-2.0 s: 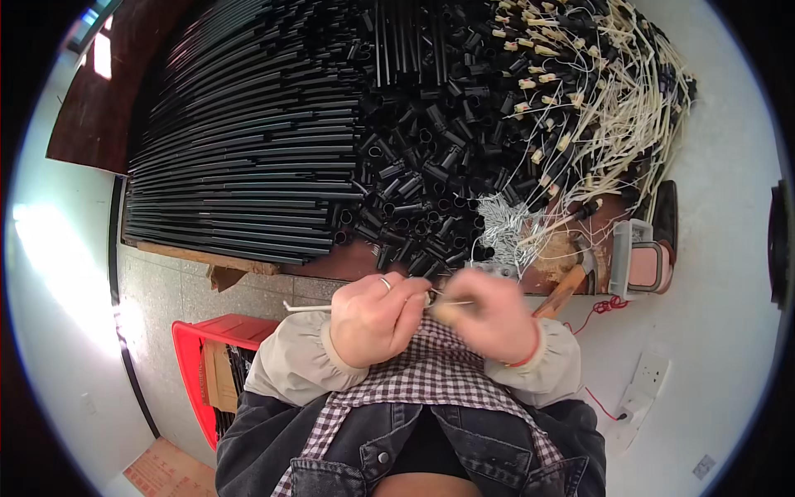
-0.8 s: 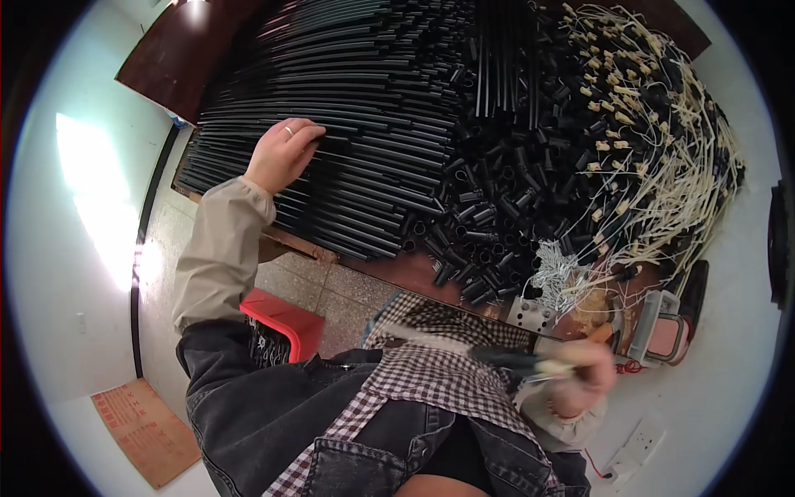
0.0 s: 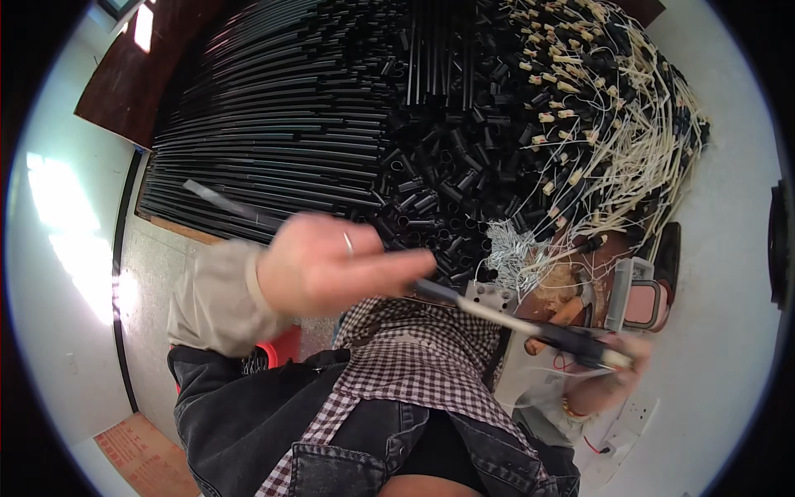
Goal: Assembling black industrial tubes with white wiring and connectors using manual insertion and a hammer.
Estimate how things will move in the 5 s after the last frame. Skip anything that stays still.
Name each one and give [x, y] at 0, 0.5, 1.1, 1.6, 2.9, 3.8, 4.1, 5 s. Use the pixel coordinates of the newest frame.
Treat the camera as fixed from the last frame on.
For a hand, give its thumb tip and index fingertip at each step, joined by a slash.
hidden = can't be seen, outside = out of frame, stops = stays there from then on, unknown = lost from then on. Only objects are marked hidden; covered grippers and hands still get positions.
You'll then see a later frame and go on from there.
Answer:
white wire with black connector: [578, 344] [474, 344] [491, 339] [471, 286] hidden hidden hidden hidden
long black tube: [283, 227] [440, 343] [427, 333] [408, 303] [422, 313] [443, 303] [438, 306] [436, 306]
short black plastic sleeve: hidden hidden hidden [490, 210] [489, 312] [497, 301] [494, 297] [495, 308]
wooden-handled claw hammer: [565, 314] [565, 314] [565, 314] [565, 314] [565, 314] [565, 314] [566, 316] [591, 335]
left hand: [388, 283]/[420, 263] [420, 343]/[458, 316] [412, 335]/[416, 315] [402, 317]/[402, 301] [421, 320]/[407, 314] [432, 310]/[415, 306] [427, 310]/[412, 308] [422, 308]/[414, 294]
right hand: [617, 382]/[616, 345] [483, 356]/[493, 334] [478, 342]/[487, 317] [492, 223]/[494, 209] [509, 246]/[508, 232] [501, 303]/[507, 285] [555, 321]/[573, 290] [577, 355]/[571, 347]

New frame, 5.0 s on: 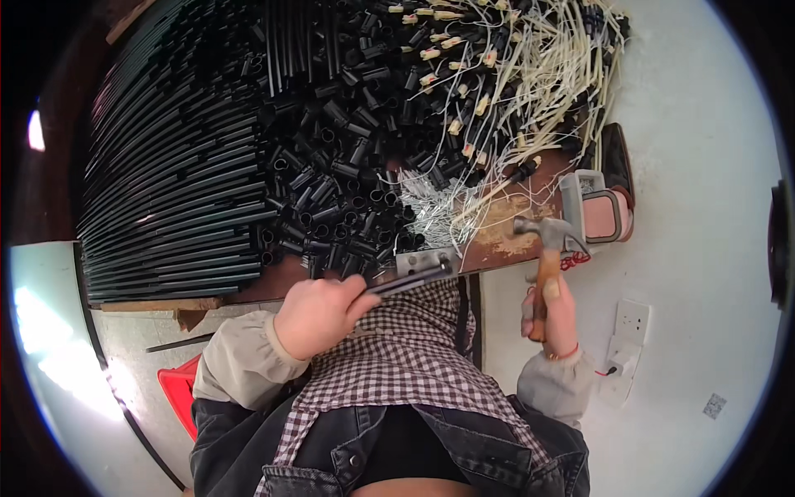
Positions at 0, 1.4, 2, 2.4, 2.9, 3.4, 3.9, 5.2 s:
white wire with black connector: [524, 170] [384, 195] [320, 313] [261, 334] [340, 272] [361, 289] [367, 302] [382, 356]
left hand: [360, 299]/[347, 288] [382, 189]/[419, 181] [332, 349]/[322, 331] [289, 353]/[278, 337] [351, 293]/[355, 258] [357, 302]/[367, 265] [357, 314]/[367, 262] [204, 243]/[202, 222]
right hand: [541, 290]/[532, 282] [408, 280]/[412, 241] [477, 284]/[437, 276] [487, 297]/[480, 311] [361, 297]/[333, 240] [374, 312]/[378, 312] [370, 311]/[386, 315] [416, 368]/[390, 351]

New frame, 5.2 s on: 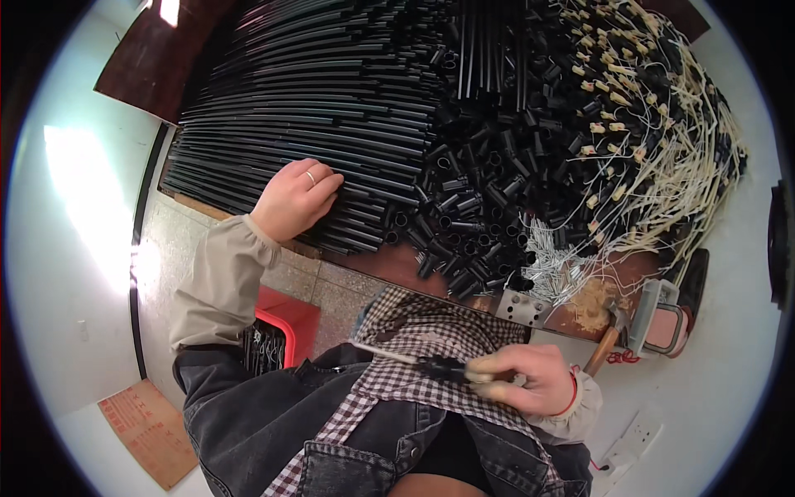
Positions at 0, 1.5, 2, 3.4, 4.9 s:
white wire with black connector: [443, 369] [616, 356] [489, 328] [521, 330] [558, 307]
long black tube: hidden [397, 330] [460, 329] [454, 325] [485, 319]
short black plastic sleeve: hidden hidden hidden [548, 248] [574, 306]
left hand: [331, 192]/[342, 173] [434, 344]/[476, 311] [481, 349]/[504, 317] [447, 338]/[457, 320] [499, 330]/[505, 313]
right hand: [481, 393]/[474, 369] [670, 373]/[659, 345] [507, 334]/[510, 323] [538, 262]/[547, 245] [515, 308]/[523, 265]

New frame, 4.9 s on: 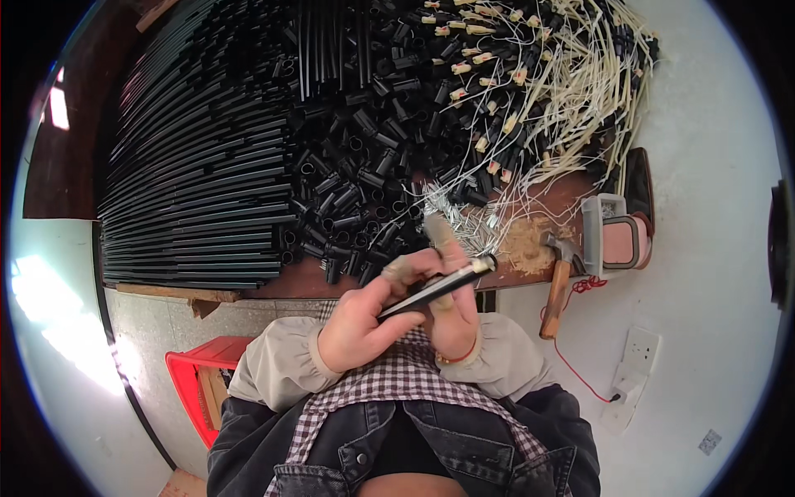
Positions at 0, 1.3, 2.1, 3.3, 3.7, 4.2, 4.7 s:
wooden-handled claw hammer: [559, 280] [559, 280] [559, 280] [513, 314] [524, 283] stops
long black tube: [397, 307] [380, 313] [391, 297] [389, 295] [422, 347] [380, 178] [288, 9]
short black plastic sleeve: [486, 262] [439, 301] [449, 279] [446, 282] [483, 333] hidden hidden
left hand: [416, 313]/[417, 294] [377, 325]/[366, 317] [382, 305]/[368, 304] [376, 300]/[365, 296] [413, 361]/[430, 308] [294, 373]/[305, 367] [302, 67]/[292, 62]
right hand: [418, 288]/[413, 241] [514, 269]/[522, 255] [469, 288]/[462, 277] [513, 332]/[524, 294] [450, 360]/[441, 324] [618, 142]/[621, 147] [517, 223]/[505, 211]

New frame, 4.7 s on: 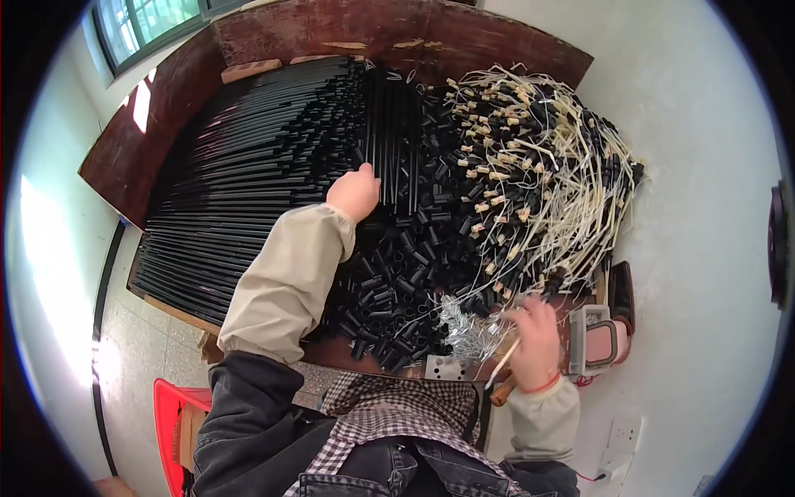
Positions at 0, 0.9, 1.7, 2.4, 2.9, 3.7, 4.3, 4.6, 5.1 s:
white wire with black connector: [517, 338] [389, 364] [397, 381] [381, 440] [437, 387] [512, 339] [474, 368] [465, 379] [430, 378]
long black tube: hidden hidden hidden hidden hidden [335, 387] [405, 376] [418, 382] [400, 391]
left hand: [371, 183]/[363, 176] [383, 374]/[401, 339] [390, 371]/[400, 342] [392, 456]/[404, 430] [280, 337]/[281, 325] [324, 391]/[347, 366] [407, 391]/[430, 356] [406, 393]/[430, 364] [421, 396]/[431, 372]
right hand: [515, 327]/[506, 318] [409, 385]/[400, 377] [391, 385]/[400, 386] [394, 431]/[385, 414] [465, 396]/[474, 371] [559, 338]/[545, 329] [515, 357]/[507, 349] [497, 374]/[496, 362] [439, 380]/[451, 368]

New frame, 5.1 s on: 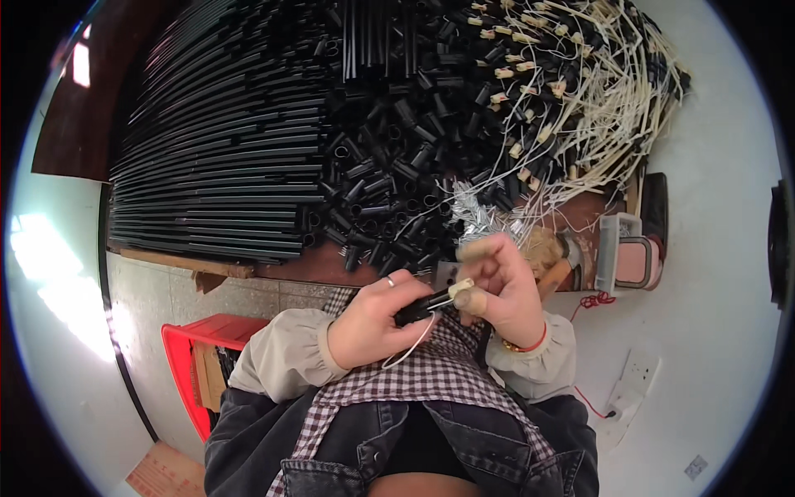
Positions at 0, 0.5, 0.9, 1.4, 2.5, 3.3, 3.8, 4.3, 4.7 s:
white wire with black connector: [441, 299] [437, 340] [526, 319] [465, 283] hidden hidden hidden hidden hidden
long black tube: [404, 316] [408, 337] [416, 321] [393, 313] [401, 301] [414, 294] stops
short black plastic sleeve: hidden hidden hidden [502, 203] [465, 285] [472, 279] stops
left hand: [430, 320]/[442, 290] [427, 361]/[449, 341] [415, 314]/[423, 287] [401, 324]/[397, 310] [403, 308]/[388, 302] [407, 299]/[394, 296] stops
right hand: [453, 303]/[469, 288] [443, 344]/[449, 324] [504, 340]/[517, 305] [510, 215]/[513, 202] [496, 233]/[493, 217] [507, 270]/[502, 259] [495, 283]/[490, 271] [483, 277]/[481, 262] [544, 300]/[568, 273]

